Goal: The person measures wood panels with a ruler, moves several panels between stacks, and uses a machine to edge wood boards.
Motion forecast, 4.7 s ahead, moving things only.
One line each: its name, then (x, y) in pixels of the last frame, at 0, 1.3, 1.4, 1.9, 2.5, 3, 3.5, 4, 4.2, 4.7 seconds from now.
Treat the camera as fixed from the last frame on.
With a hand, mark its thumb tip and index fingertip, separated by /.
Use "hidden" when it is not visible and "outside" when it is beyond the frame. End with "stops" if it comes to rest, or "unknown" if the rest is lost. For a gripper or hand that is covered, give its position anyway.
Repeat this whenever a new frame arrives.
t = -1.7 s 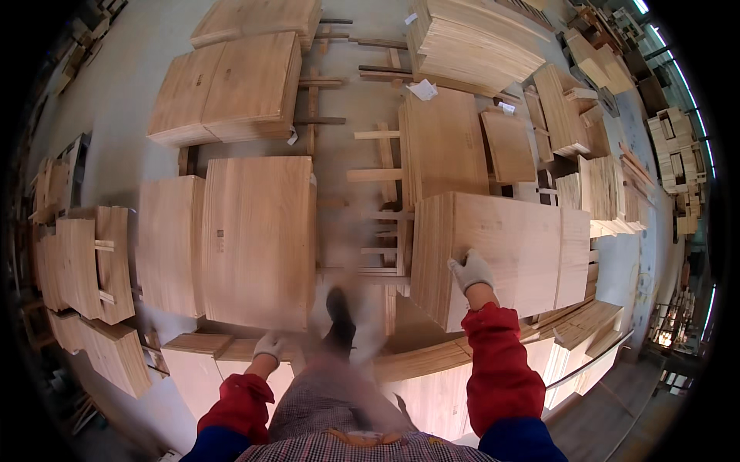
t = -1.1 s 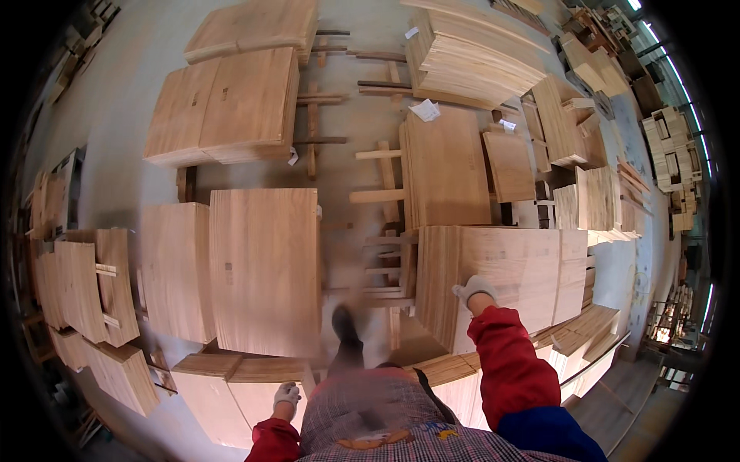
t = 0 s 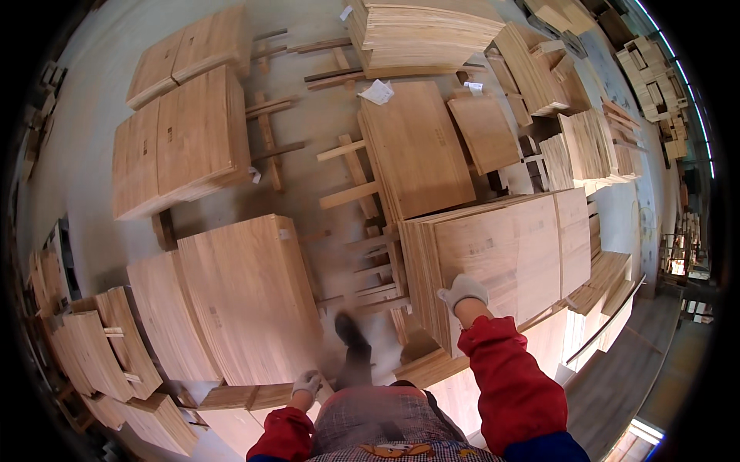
left hand: (318, 376)/(318, 373) (328, 381)/(327, 377) (329, 381)/(328, 377) (332, 379)/(330, 374) (331, 373)/(331, 369) (319, 377)/(319, 373) (331, 382)/(332, 378) (325, 382)/(327, 380) (325, 382)/(325, 379) (305, 405)/(304, 399)
right hand: (442, 291)/(459, 291) (446, 289)/(464, 286) (446, 289)/(464, 286) (446, 287)/(466, 283) (449, 289)/(468, 284) (447, 284)/(468, 281) (448, 285)/(468, 279) (451, 284)/(469, 278) (451, 283)/(470, 279) (444, 276)/(464, 268)

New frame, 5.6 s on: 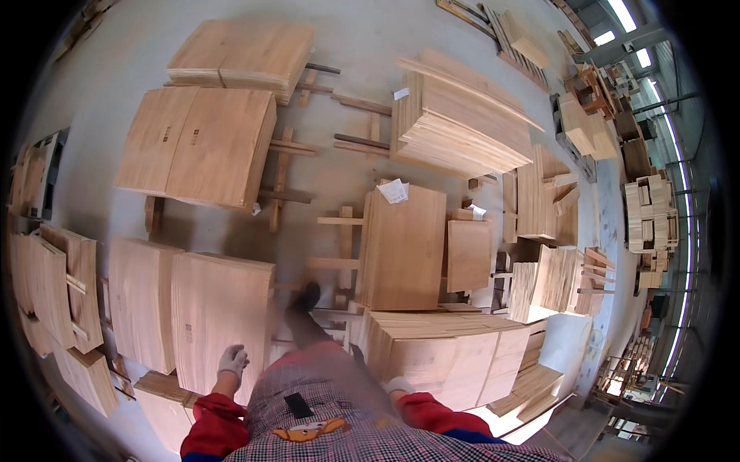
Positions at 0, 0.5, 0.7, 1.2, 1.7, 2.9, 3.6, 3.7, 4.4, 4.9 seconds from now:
left hand: (242, 353)/(242, 348) (231, 339)/(231, 334) (234, 321)/(233, 316) (249, 284)/(248, 280) (246, 255)/(247, 252) (247, 239)/(247, 238) (312, 122)/(311, 124) (322, 104)/(321, 105) (335, 73)/(335, 75) (397, 93)/(399, 95)
right hand: (378, 383)/(389, 385) (376, 385)/(383, 389) (375, 384)/(380, 387) (377, 389)/(385, 392) (421, 202)/(428, 208) (425, 129)/(439, 135) (421, 132)/(437, 136) stops

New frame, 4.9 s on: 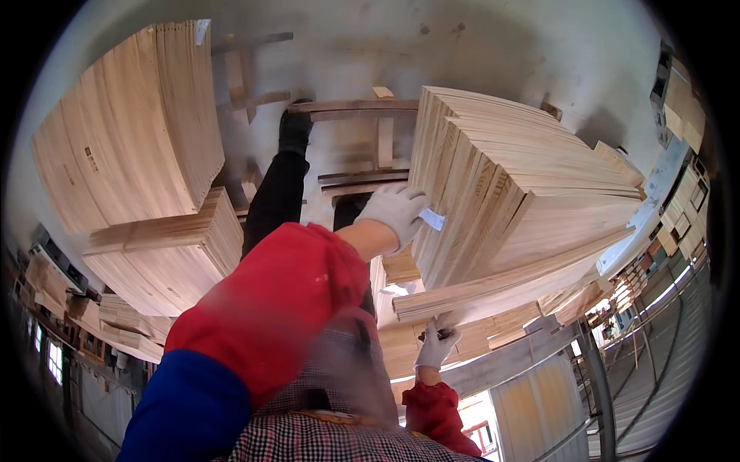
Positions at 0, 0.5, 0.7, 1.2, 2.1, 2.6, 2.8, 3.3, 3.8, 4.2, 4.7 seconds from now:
short white paper label: (431, 218) (435, 219) (435, 217) (425, 216) (427, 221) (445, 238) (445, 238) (425, 222) (425, 219) (431, 224) (431, 224)
left hand: (419, 219)/(425, 202) (428, 218)/(426, 210) (428, 214)/(426, 207) (396, 216)/(399, 215) (409, 223)/(410, 217) (443, 263)/(449, 246) (441, 273)/(448, 250) (421, 222)/(417, 215) (408, 213)/(405, 207) (254, 219)/(254, 209) (163, 255)/(161, 247)
right hand: (431, 322)/(445, 324) (430, 324)/(445, 326) (431, 324)/(445, 327) (430, 324)/(446, 325) (433, 322)/(446, 327) (433, 321)/(447, 325) (434, 321)/(448, 325) (434, 320)/(447, 325) (431, 318)/(444, 323) (446, 317)/(452, 315) (482, 225)/(500, 230)

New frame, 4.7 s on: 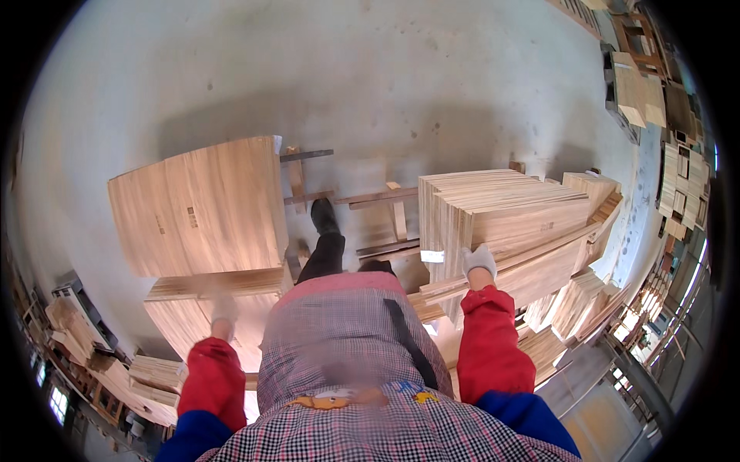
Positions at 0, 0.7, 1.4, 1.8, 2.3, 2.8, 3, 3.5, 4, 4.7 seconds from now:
left hand: (235, 302)/(233, 295) (232, 270)/(234, 266) outside outside (551, 36)/(549, 38) (518, 50)/(517, 55) (500, 17)/(499, 20) (525, 39)/(522, 43) outside/(513, 1) (560, 24)/(553, 21)
right hand: (465, 249)/(480, 252) (448, 253)/(452, 253) (402, 225)/(397, 228) (384, 180)/(370, 184) (303, 48)/(296, 53) (328, 110)/(312, 115) (311, 109)/(297, 113) (355, 124)/(344, 127) (504, 141)/(492, 144) (602, 160)/(597, 161)

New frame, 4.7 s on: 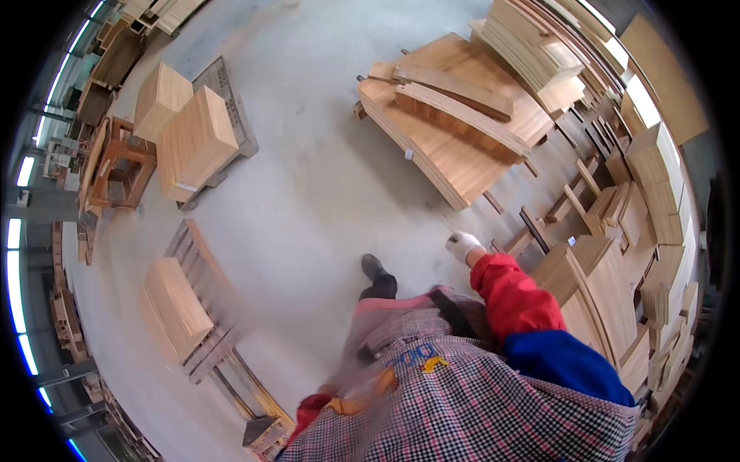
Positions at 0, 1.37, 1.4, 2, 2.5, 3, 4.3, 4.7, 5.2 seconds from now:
long white paper label strip: (408, 154) (412, 165) (412, 166) (408, 170) (410, 172) (415, 162) hidden hidden hidden
left hand: (342, 376)/(339, 373) (255, 123)/(256, 126) (256, 120)/(257, 123) (268, 109)/(268, 113) (268, 117)/(269, 119) (291, 116)/(293, 118) (287, 80)/(289, 81) (258, 40)/(259, 42) outside
right hand: (455, 249)/(458, 248) (408, 171)/(407, 177) (407, 174)/(405, 179) (396, 184)/(397, 186) (400, 186)/(397, 187) (408, 174)/(408, 179) (400, 178)/(397, 181) (358, 64)/(360, 69) (380, 61)/(381, 67)

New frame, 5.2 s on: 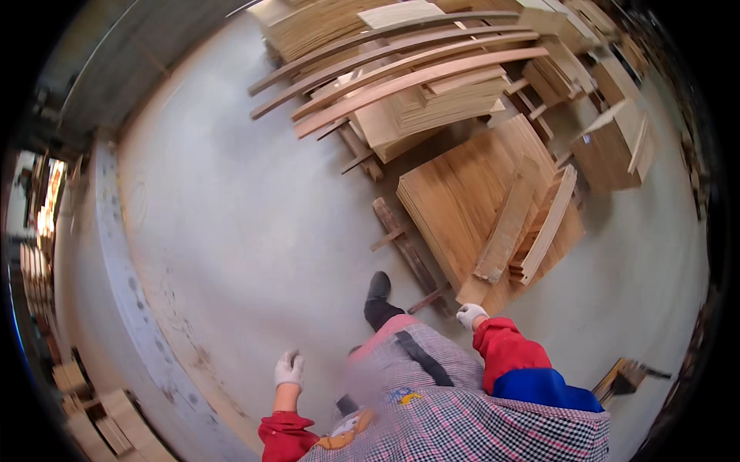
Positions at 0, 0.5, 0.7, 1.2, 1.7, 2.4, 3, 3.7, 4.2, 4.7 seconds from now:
long white paper label strip: hidden hidden hidden hidden hidden (480, 117) (484, 127) stops
long pinkish wooden slat: (416, 79) (416, 79) (463, 64) (445, 60) (438, 53) (431, 54) stops
long tan wooden slat: (405, 67) (405, 67) (447, 57) (435, 55) (429, 41) stops
left hand: (299, 357)/(296, 349) (374, 130)/(380, 119) (432, 88)/(443, 73) (449, 63)/(461, 50) (447, 59)/(458, 46) (443, 55)/(455, 44) unknown
right hand: (455, 313)/(456, 312) (418, 280)/(418, 280) (418, 274)/(415, 275) (415, 198)/(411, 201) (461, 130)/(466, 134) (469, 132)/(468, 141) (480, 157)/(478, 155) (381, 245)/(379, 248) (348, 349)/(347, 347) (367, 307)/(363, 311)

